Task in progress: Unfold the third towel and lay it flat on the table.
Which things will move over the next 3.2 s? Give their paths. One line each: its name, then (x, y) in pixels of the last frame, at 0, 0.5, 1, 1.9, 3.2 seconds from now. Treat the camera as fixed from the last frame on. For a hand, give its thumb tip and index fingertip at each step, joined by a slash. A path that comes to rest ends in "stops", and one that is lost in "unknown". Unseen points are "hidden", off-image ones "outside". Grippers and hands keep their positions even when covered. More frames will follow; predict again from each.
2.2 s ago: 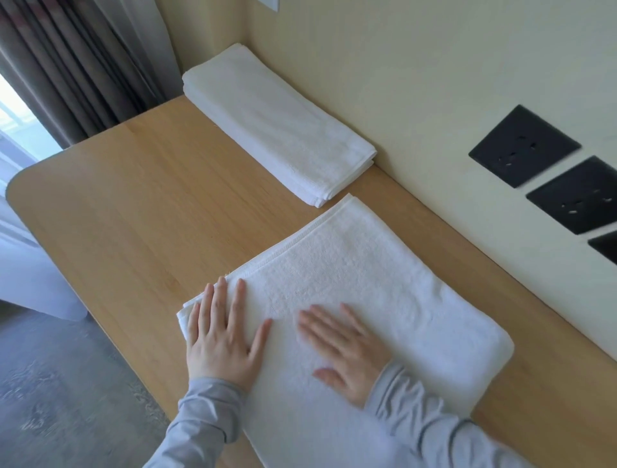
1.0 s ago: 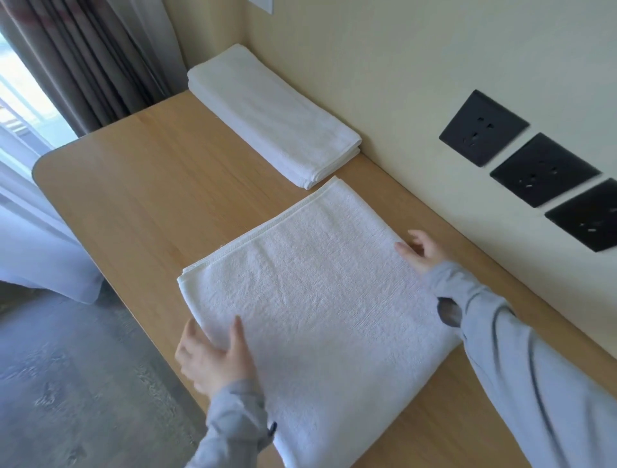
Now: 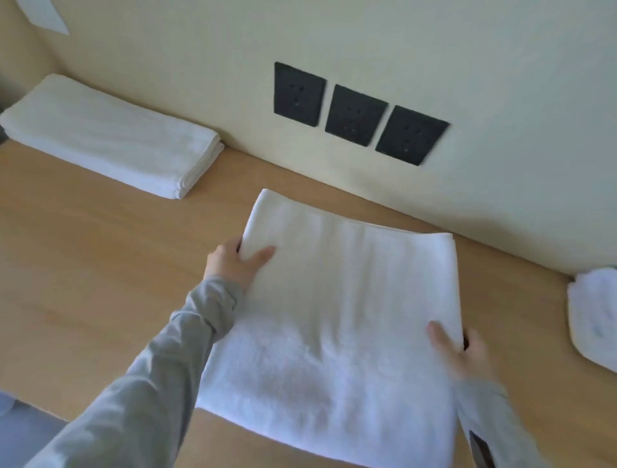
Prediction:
plain white towel: (342, 328) (339, 345) (339, 345) (358, 272) (359, 269)
left hand: (272, 245)/(255, 254) (314, 345)/(299, 303) (250, 454)/(271, 375) (288, 200)/(275, 214) (327, 249)/(324, 212)
right hand: (427, 327)/(435, 336) (367, 372)/(373, 339) outside/(400, 417) (471, 245)/(469, 254) (416, 276)/(429, 250)

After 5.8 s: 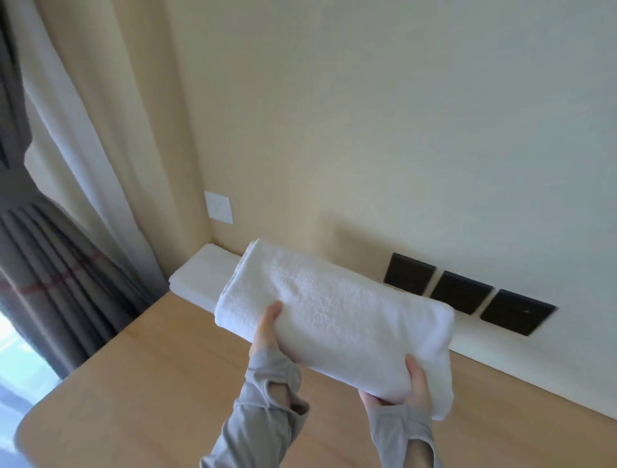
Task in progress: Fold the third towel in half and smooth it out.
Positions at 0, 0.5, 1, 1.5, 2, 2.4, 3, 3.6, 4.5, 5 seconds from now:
plain white towel: hidden (246, 237) (242, 277) stops

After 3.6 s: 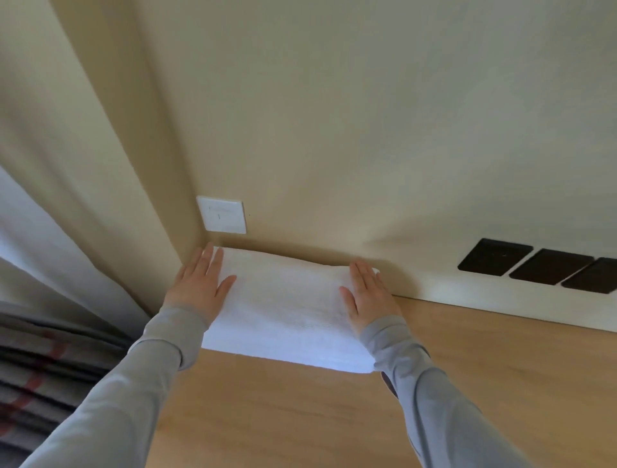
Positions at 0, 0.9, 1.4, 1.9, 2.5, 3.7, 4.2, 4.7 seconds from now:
left hand: (231, 271)/(217, 243) outside outside outside outside outside outside outside
right hand: (344, 283)/(353, 258) outside unknown

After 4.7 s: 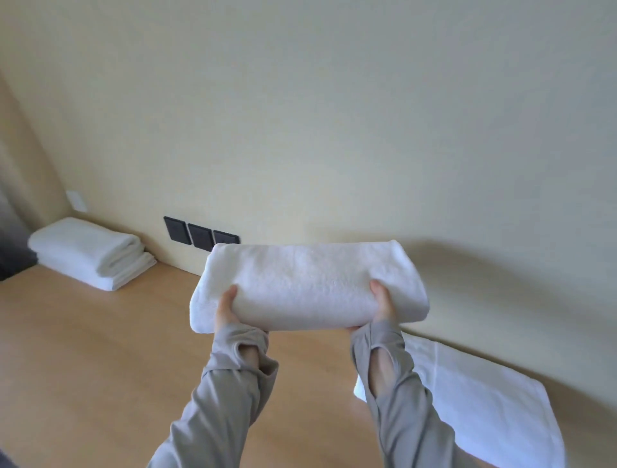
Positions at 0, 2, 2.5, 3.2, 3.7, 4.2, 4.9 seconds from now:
plain white towel: (308, 287) outside (29, 189) (63, 224) (68, 220) (70, 223) (61, 222)
left hand: (239, 280)/(245, 307) outside (0, 184)/(8, 192) (25, 212)/(44, 227) (55, 204)/(62, 212) (57, 206)/(64, 216) (67, 207)/(75, 196)

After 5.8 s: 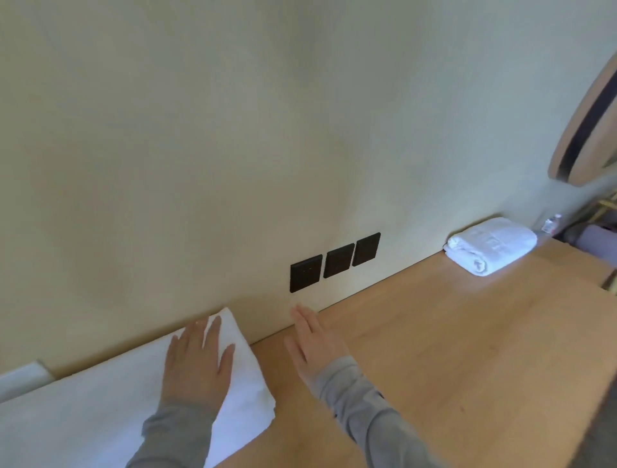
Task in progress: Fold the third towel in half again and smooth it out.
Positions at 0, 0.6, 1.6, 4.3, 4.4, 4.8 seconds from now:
white towel with embossed logo: (492, 245) (492, 245) (492, 245) hidden (499, 233) (563, 302)
left hand: (228, 337)/(214, 315) outside/(594, 266) outside/(601, 207) unknown
right hand: (286, 333)/(291, 303) outside outside unknown

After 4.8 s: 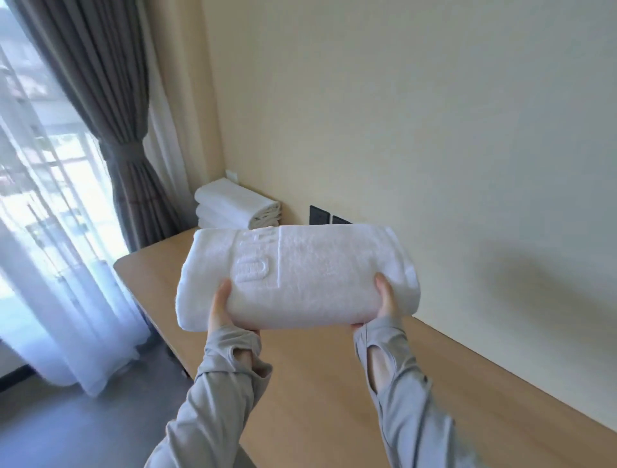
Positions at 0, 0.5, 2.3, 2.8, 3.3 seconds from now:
white towel with embossed logo: (299, 277) (164, 236) (236, 184) stops
left hand: (231, 276)/(237, 295) (75, 234)/(89, 250) (214, 174)/(216, 180) (209, 175)/(210, 189) (208, 170)/(202, 181)
right hand: (372, 272)/(371, 278) (214, 219)/(226, 227) (252, 191)/(260, 207) (248, 193)/(265, 209) (257, 193)/(261, 203)

